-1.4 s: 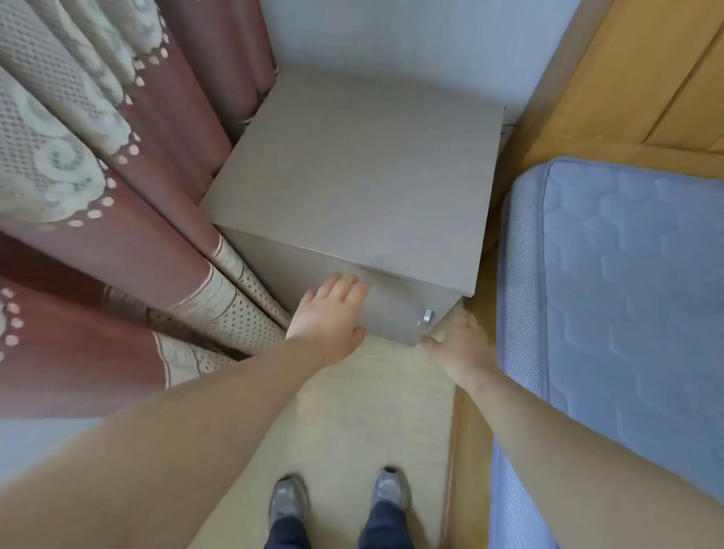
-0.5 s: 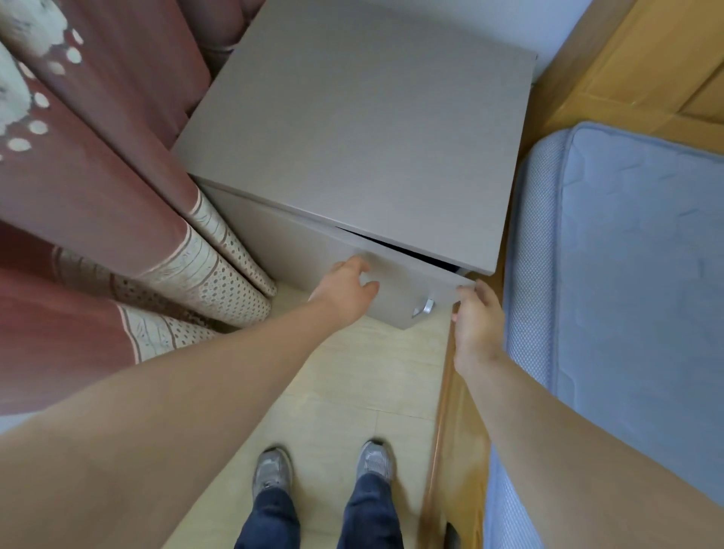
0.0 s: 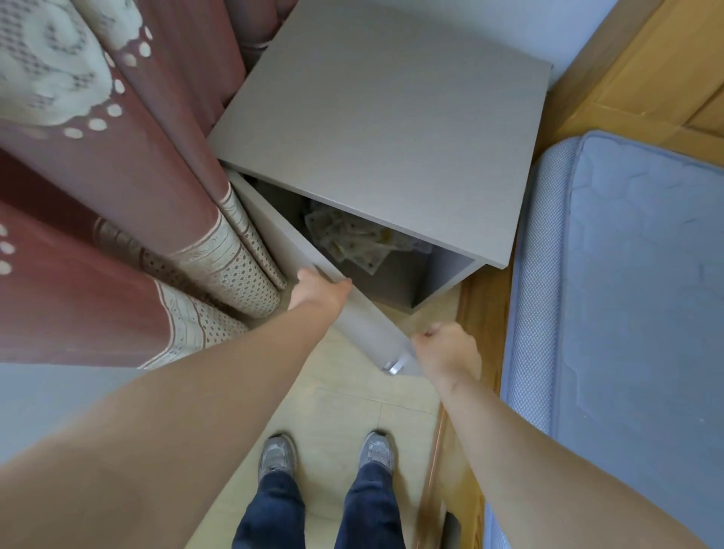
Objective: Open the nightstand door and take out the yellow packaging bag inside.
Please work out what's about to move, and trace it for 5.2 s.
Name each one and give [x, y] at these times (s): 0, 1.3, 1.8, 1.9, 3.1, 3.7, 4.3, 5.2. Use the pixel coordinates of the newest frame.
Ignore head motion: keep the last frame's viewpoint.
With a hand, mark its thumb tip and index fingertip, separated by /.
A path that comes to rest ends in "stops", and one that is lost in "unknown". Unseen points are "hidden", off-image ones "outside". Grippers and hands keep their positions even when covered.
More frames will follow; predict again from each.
grey nightstand door: [325, 289] [251, 262] stops
bunch of yellow and white packets: [360, 249] [360, 249] [360, 249] [360, 249] [356, 236] [361, 246] [369, 266] [365, 276]
left hand: [345, 275]/[312, 276] [257, 281]/[268, 272] [310, 271]/[319, 270] [314, 267]/[323, 267] [350, 256]/[340, 227] [332, 265]/[333, 264] [365, 280]/[364, 248] [353, 289]/[359, 260]
right hand: [423, 334]/[422, 350] [307, 305]/[299, 309] [346, 290]/[347, 283] [346, 284]/[348, 278] [343, 241]/[359, 207] [361, 257]/[365, 238] [360, 279]/[373, 251] [365, 306]/[364, 276]

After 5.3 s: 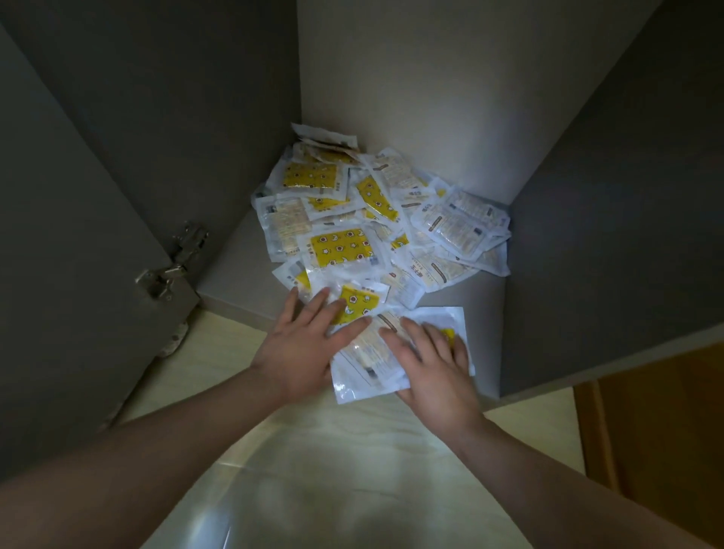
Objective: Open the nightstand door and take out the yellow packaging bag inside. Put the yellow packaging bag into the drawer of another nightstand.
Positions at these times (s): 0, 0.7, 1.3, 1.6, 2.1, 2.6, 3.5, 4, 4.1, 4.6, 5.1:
bunch of yellow and white packets: [382, 343] [337, 344] hidden hidden hidden hidden hidden hidden hidden hidden hidden
left hand: [348, 362]/[366, 309] [306, 356]/[300, 333] unknown
right hand: [397, 421]/[385, 340] [367, 362]/[377, 331] unknown

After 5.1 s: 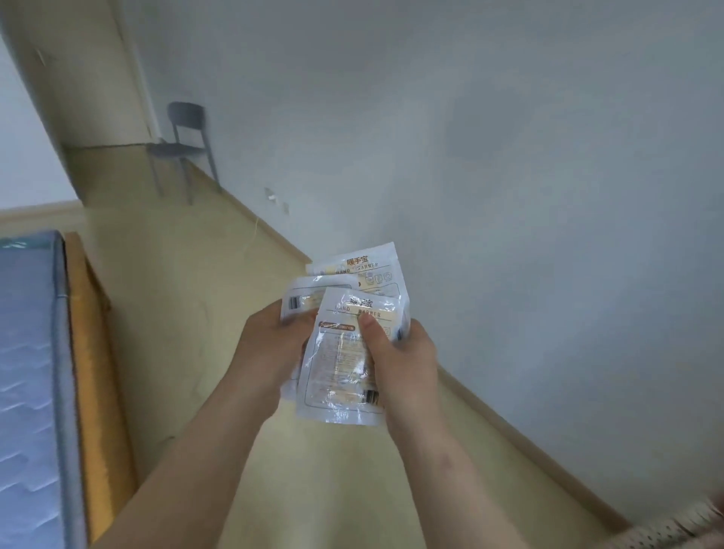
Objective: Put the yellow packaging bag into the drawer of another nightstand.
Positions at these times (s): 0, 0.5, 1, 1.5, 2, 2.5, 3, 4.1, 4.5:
bunch of yellow and white packets: [346, 334] [246, 239] [218, 202] [236, 170] [231, 128] [216, 113] [145, 98] [13, 73] outside
left hand: [325, 314]/[329, 319] [227, 224]/[235, 230] [196, 189]/[204, 190] [220, 160]/[227, 159] [220, 119]/[224, 118] [207, 107]/[210, 106] [135, 93]/[140, 93] [2, 69]/[6, 70] outside
right hand: [361, 314]/[364, 323] [252, 224]/[257, 235] [221, 189]/[224, 199] [239, 159]/[242, 168] [234, 120]/[236, 126] [217, 106]/[218, 112] [145, 92]/[147, 97] [10, 65]/[13, 71] outside

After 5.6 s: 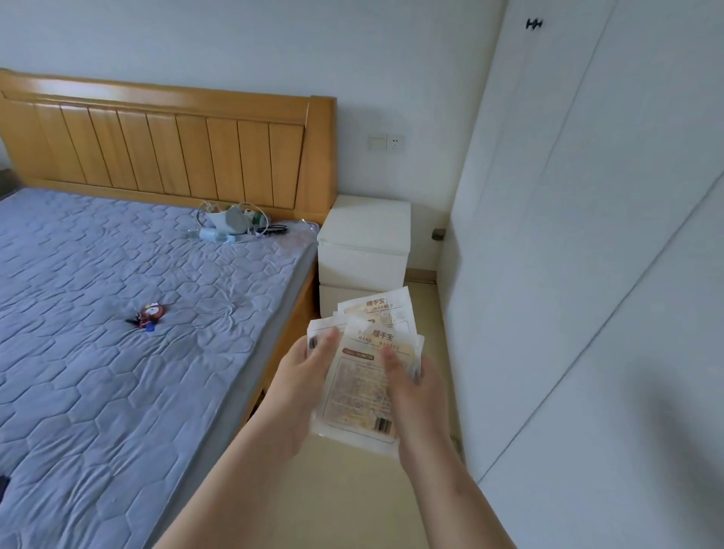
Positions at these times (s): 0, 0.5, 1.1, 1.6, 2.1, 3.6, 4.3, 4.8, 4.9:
bunch of yellow and white packets: [364, 369] [382, 232] [349, 186] [358, 192] [361, 205] [323, 238] [330, 243] [348, 261] [349, 260]
white nightstand drawer: [362, 267] [362, 267] hidden hidden hidden [366, 266] [357, 283] stops
left hand: [338, 329]/[352, 337] [380, 225]/[380, 229] [344, 177]/[342, 178] [345, 181]/[347, 186] [349, 198]/[366, 204] [321, 236]/[322, 237] [328, 241]/[331, 240] [348, 255]/[352, 256] [349, 254]/[352, 256]
right hand: [382, 345]/[377, 343] [387, 220]/[391, 216] [360, 175]/[364, 178] [370, 185]/[374, 187] [362, 205]/[366, 204] [354, 260]/[354, 257] [354, 267]/[355, 269] [347, 256]/[350, 259] [351, 258]/[352, 258]

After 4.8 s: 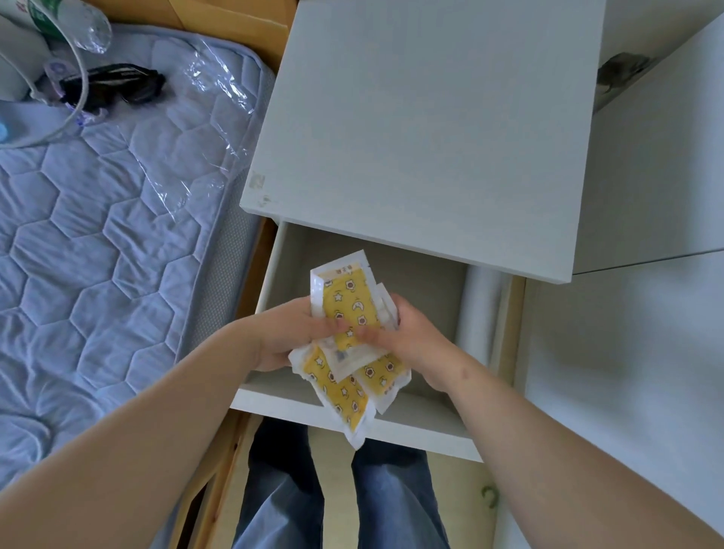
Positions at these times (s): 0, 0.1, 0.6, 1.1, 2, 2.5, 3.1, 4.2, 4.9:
bunch of yellow and white packets: [351, 345] [354, 335] [366, 315] [359, 324] [360, 315] [349, 333] [344, 327] [340, 344] [334, 364]
left hand: [352, 321]/[365, 316] [354, 311]/[366, 305] [337, 301]/[343, 287] [333, 314]/[322, 302] [346, 324]/[360, 294] [329, 321]/[321, 293] [317, 301]/[324, 266] [349, 347]/[341, 300] [385, 359]/[371, 290]
right hand: [348, 326]/[358, 300] [361, 323]/[365, 307] [403, 312]/[402, 304] [394, 322]/[402, 320] [398, 290]/[411, 280] [379, 333]/[408, 307] [378, 313]/[380, 312] [366, 344]/[368, 338] [416, 369]/[438, 349]

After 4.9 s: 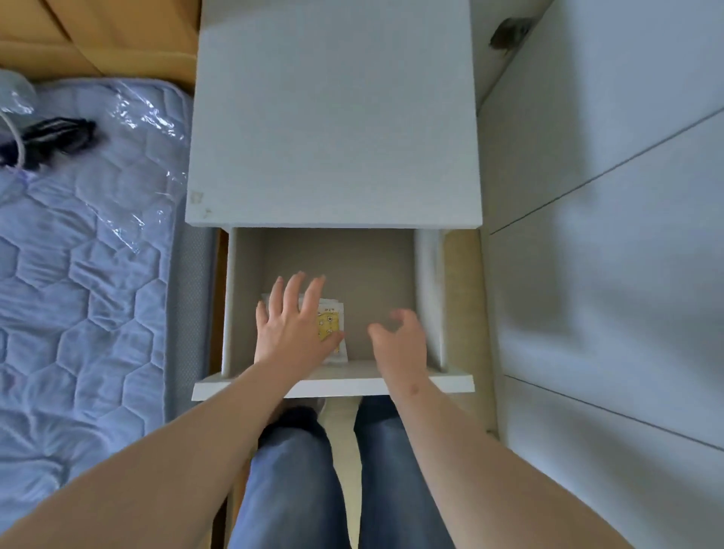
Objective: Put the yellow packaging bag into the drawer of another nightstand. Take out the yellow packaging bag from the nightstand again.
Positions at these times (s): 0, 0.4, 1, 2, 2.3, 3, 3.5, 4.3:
left hand: [344, 324]/[318, 269] [423, 416]/[410, 323] outside unknown
right hand: [371, 325]/[389, 307] [449, 450]/[475, 437] outside outside unknown

